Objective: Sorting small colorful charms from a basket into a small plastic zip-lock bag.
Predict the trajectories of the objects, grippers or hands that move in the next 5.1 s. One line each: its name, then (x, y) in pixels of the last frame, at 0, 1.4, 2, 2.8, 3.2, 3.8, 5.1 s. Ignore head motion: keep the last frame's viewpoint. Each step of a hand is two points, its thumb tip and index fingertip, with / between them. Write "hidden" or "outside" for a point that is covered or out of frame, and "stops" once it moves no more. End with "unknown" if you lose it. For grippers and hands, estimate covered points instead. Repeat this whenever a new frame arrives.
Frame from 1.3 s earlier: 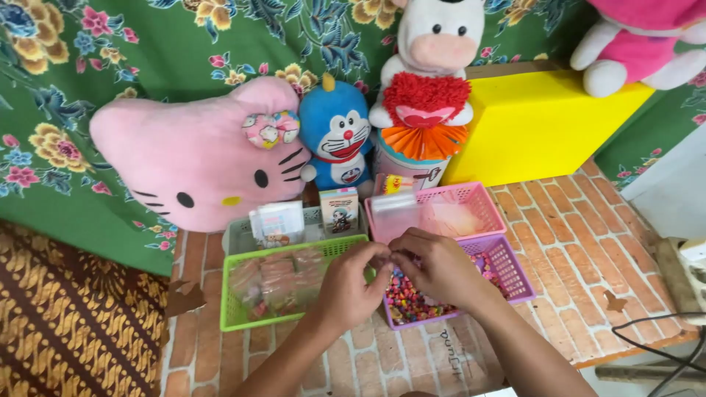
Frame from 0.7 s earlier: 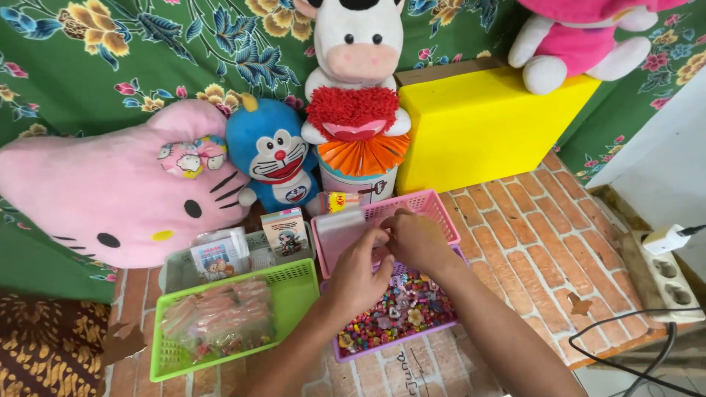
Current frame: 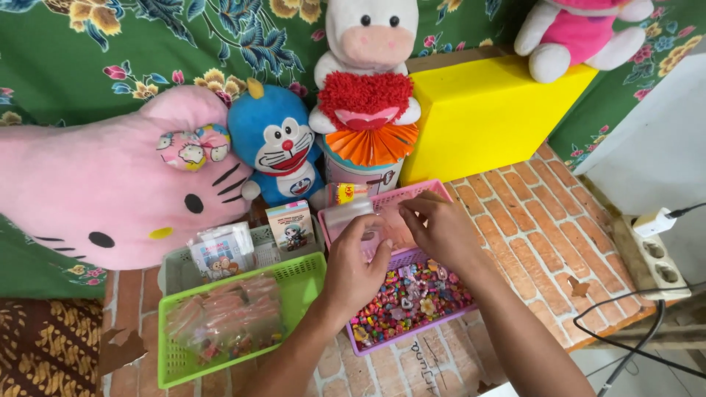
small clear zip-lock bag: (390, 229) (375, 274) (368, 270) (361, 271) stops
left hand: (388, 241)/(384, 221) (383, 279)/(377, 279) (368, 261)/(368, 262) (364, 257)/(360, 264) stops
right hand: (402, 212)/(398, 210) (385, 273)/(386, 272) (384, 288)/(387, 289) (385, 296)/(389, 291) (380, 304)/(387, 298) (356, 322)/(365, 302) (372, 303)/(382, 297)

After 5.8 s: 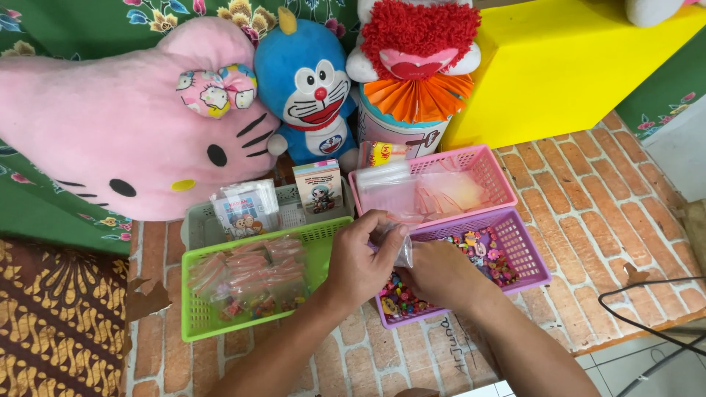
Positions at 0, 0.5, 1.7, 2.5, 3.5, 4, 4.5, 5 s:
cream-yellow charm: hidden hidden (431, 227) (416, 234) (403, 244) stops
left hand: (404, 224)/(399, 236) (403, 224)/(396, 240) (406, 226)/(402, 242) (420, 235)/(415, 245) (399, 223)/(407, 227) (395, 221)/(399, 223) stops
right hand: (400, 277)/(409, 272) (424, 261)/(418, 260) (429, 243)/(426, 221) (422, 232)/(416, 232) (424, 230)/(425, 224) (398, 290)/(420, 278) (394, 286)/(406, 275) (399, 275)/(414, 268)

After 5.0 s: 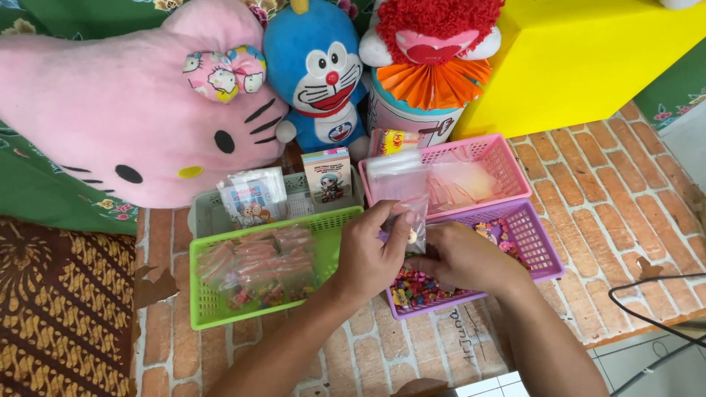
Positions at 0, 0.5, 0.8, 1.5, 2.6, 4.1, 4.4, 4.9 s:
right hand: (410, 266)/(425, 259) (422, 264)/(424, 258) (420, 262)/(420, 257) (424, 260)/(423, 253) (427, 212)/(421, 195) (433, 207)/(426, 195) (435, 209)/(425, 193) (419, 215)/(426, 196)

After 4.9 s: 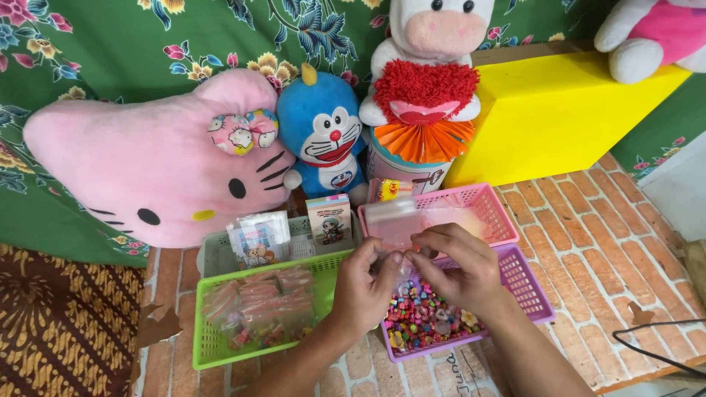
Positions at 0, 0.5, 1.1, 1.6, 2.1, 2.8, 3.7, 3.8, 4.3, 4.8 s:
small clear zip-lock bag: (402, 268) (402, 271) (401, 271) (402, 270) (402, 271) (406, 265) (405, 251) stops
left hand: (401, 258)/(402, 255) (399, 257)/(404, 262) (399, 256)/(401, 269) (404, 260)/(412, 258) (405, 261)/(414, 260) (421, 275)/(416, 275) (414, 268)/(421, 262) (415, 268)/(418, 267) (416, 268)/(419, 261) (413, 265)/(415, 261)
right hand: (408, 257)/(414, 240) (407, 262)/(423, 247) (417, 247)/(421, 237) (415, 251)/(413, 238) (411, 260)/(401, 252) (418, 249)/(413, 247) (421, 248)/(420, 230) (422, 248)/(422, 229) (423, 248)/(426, 227) (413, 258)/(414, 253)

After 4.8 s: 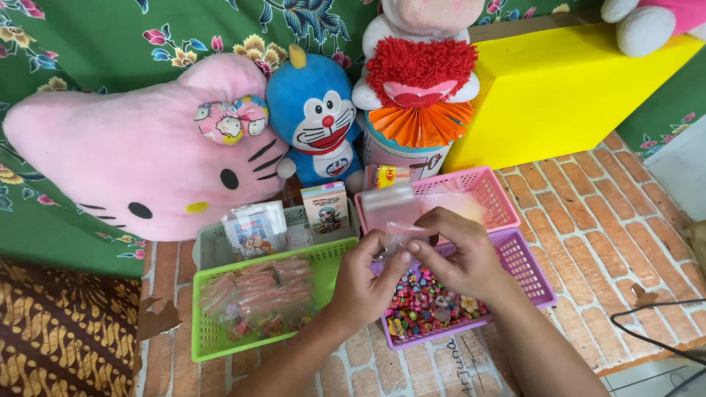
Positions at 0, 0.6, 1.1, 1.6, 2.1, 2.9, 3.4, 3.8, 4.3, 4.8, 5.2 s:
small clear zip-lock bag: (402, 241) (398, 240) (398, 240) (398, 242) (399, 244) (398, 248) (407, 261) stops
left hand: (410, 254)/(412, 250) (407, 252)/(415, 241) (404, 250)/(415, 237) (411, 258)/(419, 238) (412, 255)/(421, 239) (402, 248)/(412, 245) (411, 257)/(406, 270) (411, 257)/(401, 270) stops
right hand: (410, 247)/(411, 242) (409, 246)/(410, 241) (408, 248)/(406, 242) (410, 246)/(409, 243) (408, 246)/(408, 240) (405, 242)/(414, 249) (443, 288)/(454, 289) (431, 282)/(424, 278) (423, 287)/(417, 288) (412, 307)/(412, 292) (430, 295)/(429, 287)

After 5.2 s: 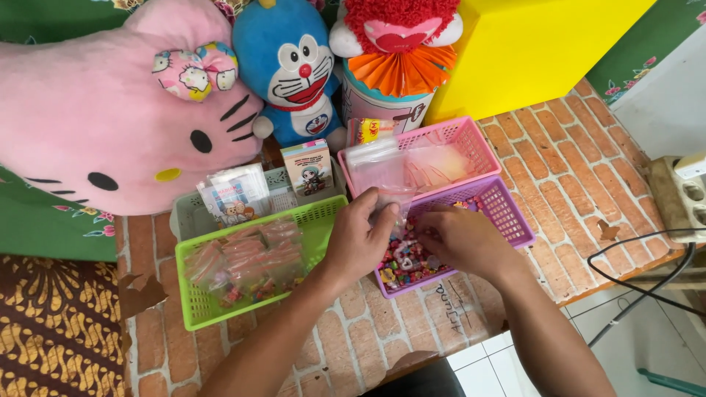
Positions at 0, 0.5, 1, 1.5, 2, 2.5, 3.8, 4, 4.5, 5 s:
small clear zip-lock bag: (395, 210) (395, 210) (394, 213) (394, 214) (394, 213) (391, 213) (385, 206) stops
left hand: (399, 206)/(391, 223) (400, 205)/(390, 223) (400, 205)/(389, 222) (399, 207)/(389, 221) (397, 206)/(388, 222) (394, 204)/(387, 218) (387, 201)/(383, 216) stops
right hand: (420, 245)/(419, 238) (400, 256)/(398, 251) (392, 255)/(405, 243) (383, 265)/(401, 244) (389, 265)/(406, 249) (384, 270)/(396, 258) (380, 247)/(396, 244) (378, 250)/(394, 246) (389, 243)/(389, 244) (374, 278)/(374, 256)

